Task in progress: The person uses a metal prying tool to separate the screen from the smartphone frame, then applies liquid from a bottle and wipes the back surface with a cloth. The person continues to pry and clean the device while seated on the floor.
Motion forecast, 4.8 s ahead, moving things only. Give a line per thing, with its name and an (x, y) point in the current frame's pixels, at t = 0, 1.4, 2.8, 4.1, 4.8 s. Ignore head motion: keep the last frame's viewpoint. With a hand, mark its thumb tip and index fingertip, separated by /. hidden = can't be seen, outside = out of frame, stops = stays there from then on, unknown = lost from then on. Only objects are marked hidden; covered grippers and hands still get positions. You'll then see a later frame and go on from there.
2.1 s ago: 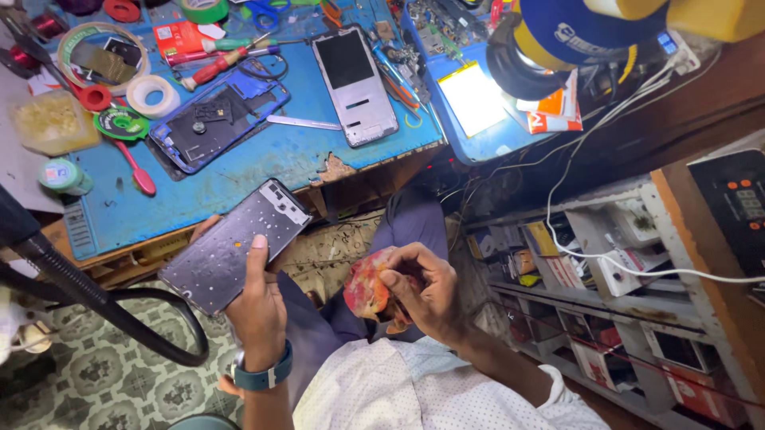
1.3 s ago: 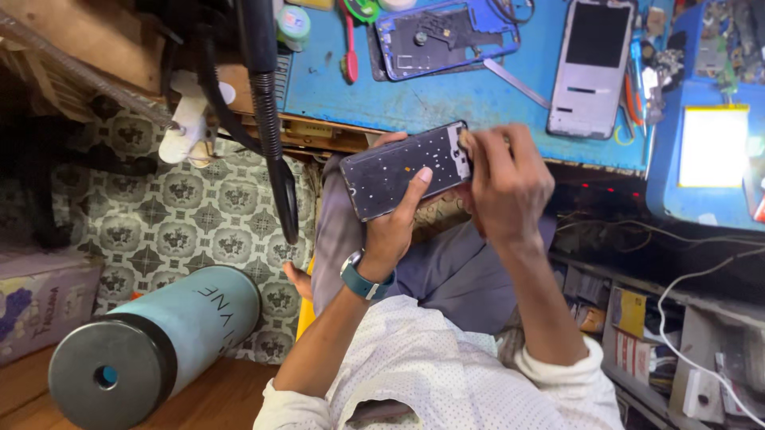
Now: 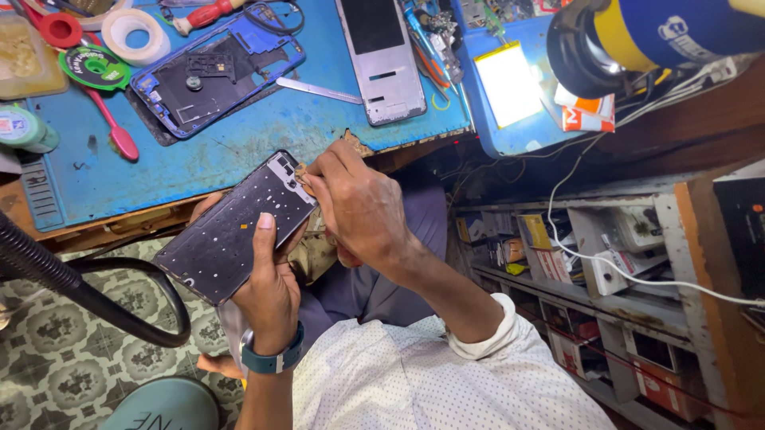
dark perforated smartphone frame: (235, 227) (245, 209) (225, 165) (244, 207) (246, 205)
red and tan cloth rag: (307, 182) (289, 156) hidden hidden hidden
metal prying tweezers: (319, 91) (319, 91) (319, 91) (430, 104) (356, 230)
left hand: (267, 220)/(215, 200) (266, 199)/(229, 179) (235, 165)/(207, 135) (264, 199)/(217, 172) (265, 206)/(224, 178)
right hand: (304, 178)/(314, 175) (288, 148)/(302, 150) (315, 96)/(304, 76) (401, 82)/(398, 72) (329, 195)/(315, 183)

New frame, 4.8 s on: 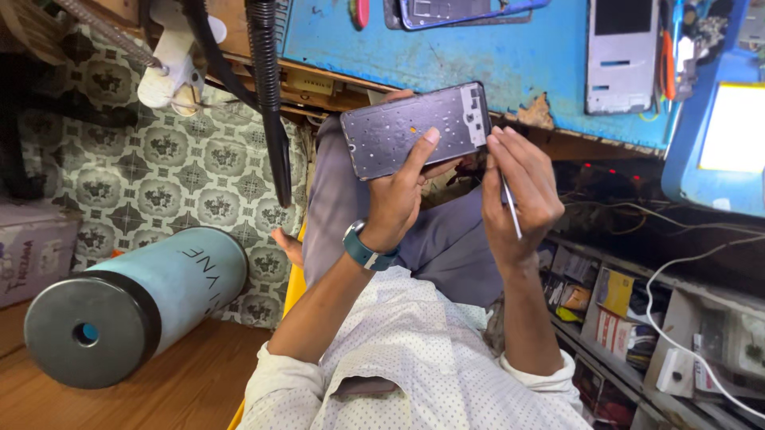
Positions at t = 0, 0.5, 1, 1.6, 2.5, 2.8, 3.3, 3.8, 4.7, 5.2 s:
metal prying tweezers: (509, 201) (512, 202) (513, 205) (511, 207) (488, 203) (488, 202) (513, 205) (501, 208) (515, 207) (506, 188)
left hand: (433, 138)/(409, 96) (433, 138)/(413, 100) (435, 136)/(420, 108) (434, 138)/(410, 95) (431, 135)/(408, 92) (432, 135)/(411, 95) (431, 134)/(412, 96) (435, 135)/(421, 100) (432, 138)/(415, 102) (425, 131)/(402, 94)

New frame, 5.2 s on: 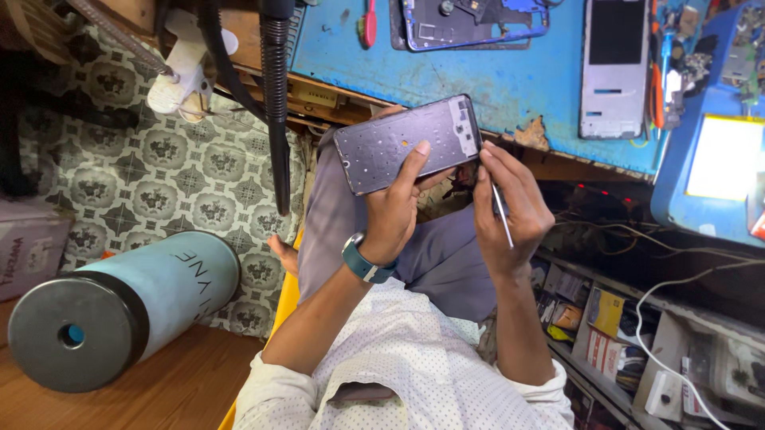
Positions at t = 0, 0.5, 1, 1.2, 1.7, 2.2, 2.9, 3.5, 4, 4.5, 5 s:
dark perforated smartphone frame: (406, 143) (407, 148) (407, 148) (407, 148) (405, 148) (406, 151) (407, 149) (427, 164) (449, 178) (436, 163) (436, 161)
metal prying tweezers: (500, 208) (494, 212) (499, 210) (499, 210) (493, 208) (480, 202) (486, 204) (538, 231) (515, 157) (548, 53) (548, 53)
left hand: (423, 149)/(402, 113) (424, 151)/(402, 115) (425, 152)/(400, 116) (425, 151)/(401, 116) (424, 150)/(401, 116) (427, 153)/(398, 118) (426, 152)/(398, 117) (452, 176)/(414, 136) (402, 167)/(476, 182) (399, 162)/(463, 175) (399, 155)/(459, 166)
right hand: (486, 164)/(487, 150) (482, 165)/(482, 153) (482, 165)/(483, 152) (482, 163)/(483, 150) (480, 162)/(480, 151) (473, 154)/(473, 138) (474, 149)/(473, 133) (517, 191)/(523, 166) (498, 139)/(512, 96) (569, 84)/(586, 82) (463, 133)/(486, 117)

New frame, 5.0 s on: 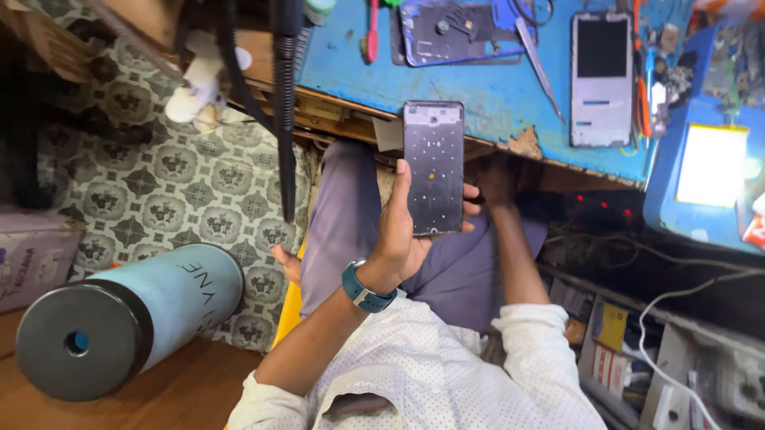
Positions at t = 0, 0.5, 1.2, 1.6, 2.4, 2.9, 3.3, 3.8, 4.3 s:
dark perforated smartphone frame: (434, 167) (453, 161) (451, 172) (457, 184) (416, 213) (460, 230) (492, 242) (494, 251) (491, 243)
clear spray bottle: hidden (489, 267) (483, 248) (502, 240) hidden hidden hidden hidden hidden
black glossy phone screen: (388, 134) (388, 134) (388, 134) (388, 134) (388, 134) (388, 134) (388, 134) (377, 144) (365, 155)
left hand: (398, 162)/(456, 172) (443, 186)/(453, 159) (444, 196)/(455, 174) (446, 208)/(459, 190) (407, 226)/(405, 200) (436, 206)/(436, 203) (400, 94)/(395, 103) (400, 116)/(396, 120) (369, 153)/(344, 128)
right hand: (461, 144)/(484, 129) (487, 266)/(550, 225) (462, 228)/(499, 204) (481, 211)/(543, 196) (467, 138)/(494, 129) (466, 237)/(466, 213) (500, 252)/(502, 230) (500, 261)/(503, 239) (499, 252)/(502, 231)

